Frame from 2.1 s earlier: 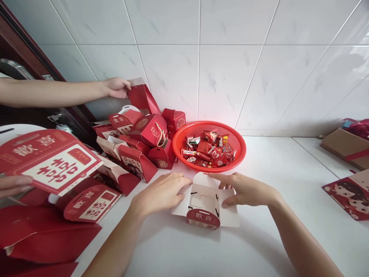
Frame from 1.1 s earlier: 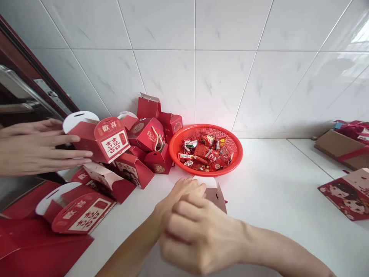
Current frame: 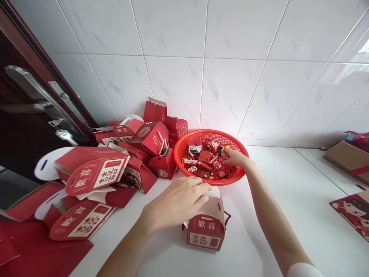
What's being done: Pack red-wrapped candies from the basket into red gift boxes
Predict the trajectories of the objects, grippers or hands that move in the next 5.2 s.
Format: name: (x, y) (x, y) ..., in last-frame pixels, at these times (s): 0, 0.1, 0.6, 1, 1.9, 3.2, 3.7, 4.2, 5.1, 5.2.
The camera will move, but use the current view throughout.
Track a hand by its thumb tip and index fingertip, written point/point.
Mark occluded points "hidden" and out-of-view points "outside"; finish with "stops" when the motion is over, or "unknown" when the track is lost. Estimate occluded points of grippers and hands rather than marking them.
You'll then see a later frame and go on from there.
left hand: (206, 194)/(208, 201) (205, 192)/(206, 200) (206, 185)/(209, 187) (189, 148)/(196, 146) (200, 149)/(202, 149) (210, 142)/(212, 139) (214, 140)/(212, 139) (204, 136)/(205, 136) (206, 135)/(203, 140) (207, 134)/(204, 143)
right hand: (224, 163)/(220, 155) (223, 166)/(219, 159) (218, 155)/(216, 153) (222, 150)/(217, 148) (220, 163)/(217, 164) (228, 145)/(226, 144) (224, 147)/(222, 146) (213, 142)/(213, 144) (209, 146)/(212, 142) (209, 146)/(213, 142)

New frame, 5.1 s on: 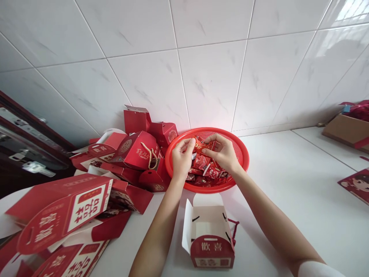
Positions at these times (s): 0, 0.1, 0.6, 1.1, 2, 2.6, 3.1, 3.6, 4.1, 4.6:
handful of red-wrapped candies: (197, 146) (197, 146) (185, 144) (186, 147) (186, 147) (190, 149) (195, 152) (195, 153) (190, 151) (193, 151)
left hand: (195, 137)/(194, 143) (196, 137)/(195, 146) (185, 136)/(184, 145) (187, 137)/(187, 147) (188, 138)/(189, 145) (194, 141)/(195, 150) (200, 144)/(202, 150) (201, 147)/(203, 152) (195, 144)/(198, 149) (198, 145)/(201, 147)
right hand: (201, 149)/(205, 144) (201, 150)/(205, 144) (217, 174)/(205, 167) (220, 150)/(214, 140) (214, 183)/(207, 181) (217, 149)/(214, 144) (213, 144)/(208, 142) (212, 145)/(205, 142) (199, 156)/(200, 140) (203, 153)/(201, 140)

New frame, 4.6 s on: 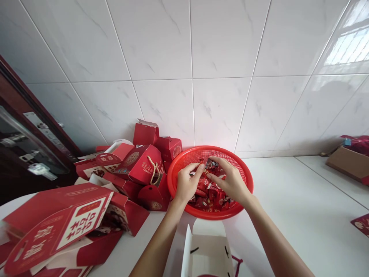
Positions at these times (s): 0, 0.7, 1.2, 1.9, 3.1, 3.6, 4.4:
red gift box with ribbon handle: (209, 255) (209, 255) (209, 255) (209, 255) (209, 255) outside outside
handful of red-wrapped candies: (199, 169) (189, 167) (190, 167) (191, 168) (200, 202) (214, 272) outside
red-wrapped candy packet: hidden hidden (223, 170) (228, 164) (233, 177) outside outside
left hand: (205, 164)/(207, 166) (195, 159)/(196, 163) (195, 159)/(196, 163) (198, 160)/(198, 166) (201, 193)/(196, 197) (216, 245)/(205, 275) (203, 269)/outside
right hand: (208, 173)/(207, 159) (222, 196)/(221, 189) (226, 169)/(225, 173) (233, 159)/(235, 162) (234, 179)/(234, 176) outside outside

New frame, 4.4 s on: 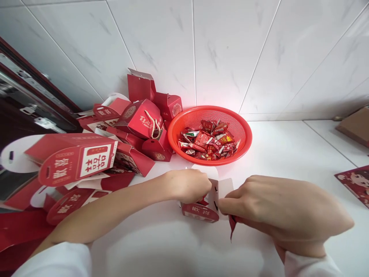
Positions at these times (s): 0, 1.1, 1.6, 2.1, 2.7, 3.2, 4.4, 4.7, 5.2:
red gift box with ribbon handle: (203, 202) (209, 201) (210, 204) (211, 204) (210, 203) (209, 196) (204, 201) (206, 204) (206, 198)
handful of red-wrapped candies: (204, 202) (211, 206) (200, 210) stops
red-wrapped candy packet: (233, 223) (226, 208) (206, 194) (201, 196) (201, 196) (206, 200) (206, 200) (206, 200) hidden
left hand: (196, 196)/(196, 203) (200, 212)/(201, 214) (205, 226)/(199, 200) (206, 229)/(197, 206) (205, 224)/(200, 206) (204, 213)/(201, 201) (192, 199)/(198, 186) (207, 231)/(199, 198) (217, 220)/(210, 180)
right hand: (245, 207)/(241, 223) (233, 202)/(231, 214) (213, 188)/(209, 194) (202, 182)/(203, 189) (206, 193)/(205, 196) (229, 188)/(219, 190) (220, 198)/(217, 181) (215, 201)/(216, 178) (213, 211)/(205, 204)

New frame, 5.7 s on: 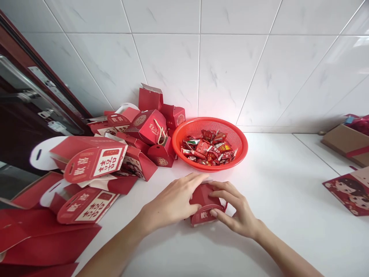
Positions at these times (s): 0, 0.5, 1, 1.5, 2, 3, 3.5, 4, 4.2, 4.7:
red gift box with ribbon handle: (206, 205) (205, 204) (208, 203) (214, 199) (236, 193) (337, 190) stops
red gift box with rounded flaps: (89, 158) (89, 158) (89, 158) (89, 158) (89, 158) (89, 158) (89, 158) (88, 161) (99, 166) (200, 200)
left hand: (200, 205)/(213, 178) (204, 193)/(201, 208) (211, 223)/(211, 196) (207, 206)/(202, 190) (218, 209)/(217, 184) (209, 215)/(212, 204) (183, 174)/(189, 166) (71, 165)/(75, 168) (67, 158)/(75, 160) (203, 199)/(199, 204)
right hand: (212, 211)/(209, 198) (209, 203)/(211, 188) (213, 196)/(213, 184) (213, 199)/(212, 184) (231, 192)/(232, 172) (334, 188)/(366, 187) unknown

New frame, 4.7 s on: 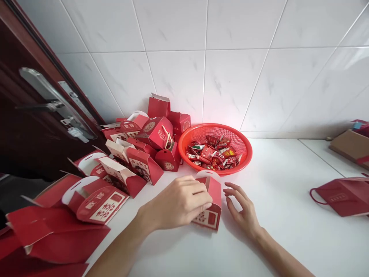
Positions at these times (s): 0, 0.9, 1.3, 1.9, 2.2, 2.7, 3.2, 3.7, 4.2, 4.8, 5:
red gift box with rounded flaps: (206, 203) (212, 192) (215, 193) (202, 202) (201, 200) (200, 195) stops
red-wrapped candy: hidden hidden hidden hidden hidden (209, 152) (209, 152) (208, 153) (213, 149) (211, 147) (211, 144)
left hand: (210, 201)/(206, 207) (216, 214)/(216, 215) (217, 201)/(209, 209) (198, 228)/(198, 178) (198, 229)/(200, 180) (203, 182)/(207, 172) (198, 159)/(203, 158) (201, 157)/(205, 157) (209, 147)/(209, 148) (210, 144)/(209, 145) (210, 143)/(208, 144)
right hand: (229, 196)/(223, 195) (220, 201)/(216, 191) (223, 196)/(228, 192) (217, 203)/(221, 194) (217, 202)/(218, 191) (229, 186)/(224, 190) (220, 187)/(221, 199) (218, 189)/(219, 199) (215, 190)/(218, 199) (222, 145)/(221, 145) (214, 139)/(218, 149)

